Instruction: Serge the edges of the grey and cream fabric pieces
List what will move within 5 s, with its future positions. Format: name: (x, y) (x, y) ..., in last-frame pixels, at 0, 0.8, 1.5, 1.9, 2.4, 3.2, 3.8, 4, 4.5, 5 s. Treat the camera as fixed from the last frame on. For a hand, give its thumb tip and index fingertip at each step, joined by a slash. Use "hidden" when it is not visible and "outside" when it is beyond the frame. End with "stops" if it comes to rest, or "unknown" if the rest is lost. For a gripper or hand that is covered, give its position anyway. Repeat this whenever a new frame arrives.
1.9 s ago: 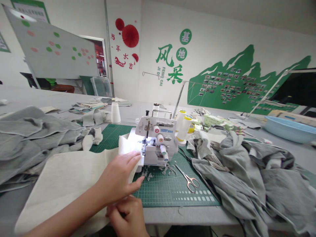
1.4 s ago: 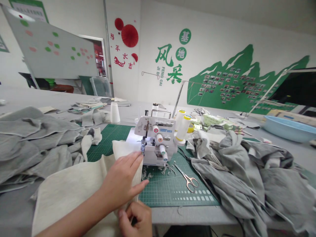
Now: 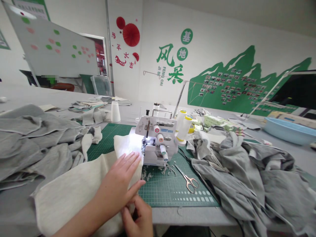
cream fabric piece: (91, 186) (92, 185) (93, 184) (94, 184) (96, 183) (98, 180) (99, 177) (99, 176) (103, 172) (106, 168)
left hand: (141, 180)/(143, 159) (138, 184)/(139, 162) (141, 174)/(140, 155) (143, 169)/(140, 151) (139, 184)/(139, 162) (140, 179)/(140, 159) (141, 168)/(140, 152) (139, 172)/(140, 155) (138, 188)/(140, 165) (136, 178)/(140, 160)

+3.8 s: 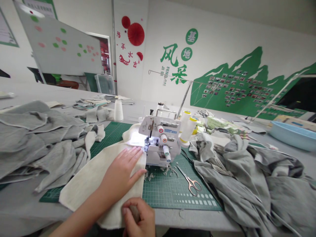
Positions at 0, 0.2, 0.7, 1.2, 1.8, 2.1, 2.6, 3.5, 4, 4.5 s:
cream fabric piece: (102, 174) (102, 174) (106, 170) (109, 166) (111, 158) (114, 157) (116, 152) (120, 146) (120, 141) (118, 142)
left hand: (144, 168)/(144, 151) (142, 172)/(143, 154) (141, 188)/(143, 165) (139, 177)/(143, 159) (141, 169)/(144, 153) (135, 182)/(142, 167) (134, 172)/(143, 163) (134, 163)/(142, 158) (136, 157)/(140, 156) (139, 153)/(143, 151)
right hand: (124, 208)/(121, 212) (123, 208)/(120, 211) (125, 207)/(120, 214) (126, 207)/(119, 209) (124, 209)/(122, 195) (123, 211)/(121, 192) (121, 213)/(117, 202) (116, 213)/(116, 190) (105, 191)/(110, 165) (103, 190)/(108, 169)

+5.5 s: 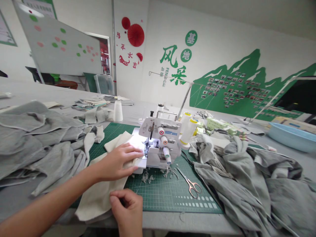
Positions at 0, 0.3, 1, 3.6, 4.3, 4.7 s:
cream fabric piece: (105, 181) (107, 193) (113, 190) (118, 160) (121, 157) (122, 156)
left hand: (137, 166)/(146, 157) (139, 173)/(146, 158) (144, 176)/(147, 158) (132, 188)/(138, 167) (127, 189)/(137, 176) (128, 185)/(138, 173)
right hand: (113, 199)/(107, 197) (122, 207)/(116, 207) (129, 210)/(128, 208) (135, 207)/(125, 205) (133, 198)/(127, 198) (131, 193)/(123, 192)

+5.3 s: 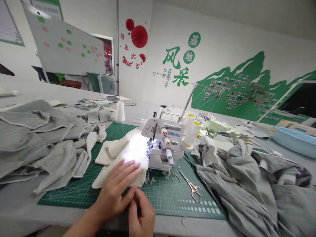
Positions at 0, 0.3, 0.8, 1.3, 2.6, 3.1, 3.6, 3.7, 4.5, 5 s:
cream fabric piece: (122, 155) (122, 153) (123, 150) (123, 146) (117, 146) (114, 153) (113, 159) (112, 159) (110, 161) (110, 163)
left hand: (132, 183)/(141, 171) (132, 180)/(142, 169) (134, 175)/(143, 164) (134, 178)/(145, 170) (136, 162)/(148, 159) (138, 171)/(148, 160) (143, 179)/(149, 160) (144, 179)/(149, 160) (140, 175)/(146, 165) (141, 178)/(148, 165)
right hand: (134, 200)/(129, 189) (130, 205)/(121, 206) (126, 208)/(118, 207) (112, 208)/(112, 182) (107, 203)/(114, 177) (123, 202)/(123, 187) (136, 191)/(133, 193) (137, 190)/(134, 194) (129, 202)/(124, 193) (137, 193)/(134, 193)

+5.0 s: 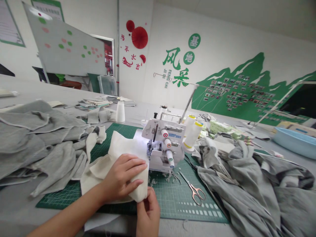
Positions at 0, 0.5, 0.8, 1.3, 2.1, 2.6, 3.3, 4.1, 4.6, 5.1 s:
cream fabric piece: (110, 165) (112, 173) (112, 173) (115, 180) (118, 190) (119, 189) (122, 176) (119, 177) (119, 175) (119, 173)
left hand: (141, 180)/(149, 167) (140, 179)/(148, 168) (140, 178)/(148, 167) (136, 165)/(142, 160) (134, 176)/(142, 157) (129, 163)/(139, 156) (111, 146)/(114, 144) (139, 177)/(145, 161) (137, 178)/(144, 167) (138, 179)/(145, 161)
right hand: (138, 196)/(134, 196) (145, 193)/(146, 183) (136, 195)/(133, 190) (127, 208)/(119, 215) (127, 210)/(121, 206) unknown

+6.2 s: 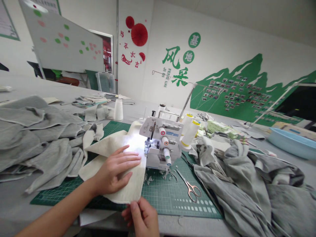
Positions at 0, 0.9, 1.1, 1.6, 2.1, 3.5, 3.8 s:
cream fabric piece: (117, 163) (117, 156) (117, 154) (117, 150) (117, 149) (116, 146) (116, 145)
left hand: (130, 171)/(142, 164) (127, 169)/(141, 165) (125, 171)/(141, 166) (128, 173)/(143, 167) (129, 169)/(143, 164) (130, 168)/(142, 159) (134, 167)/(143, 154)
right hand: (133, 200)/(124, 211) (136, 190)/(127, 198) (135, 186)/(127, 196) (137, 177)/(129, 188) (138, 181)/(131, 189) (134, 183)/(126, 192) (134, 184)/(126, 192)

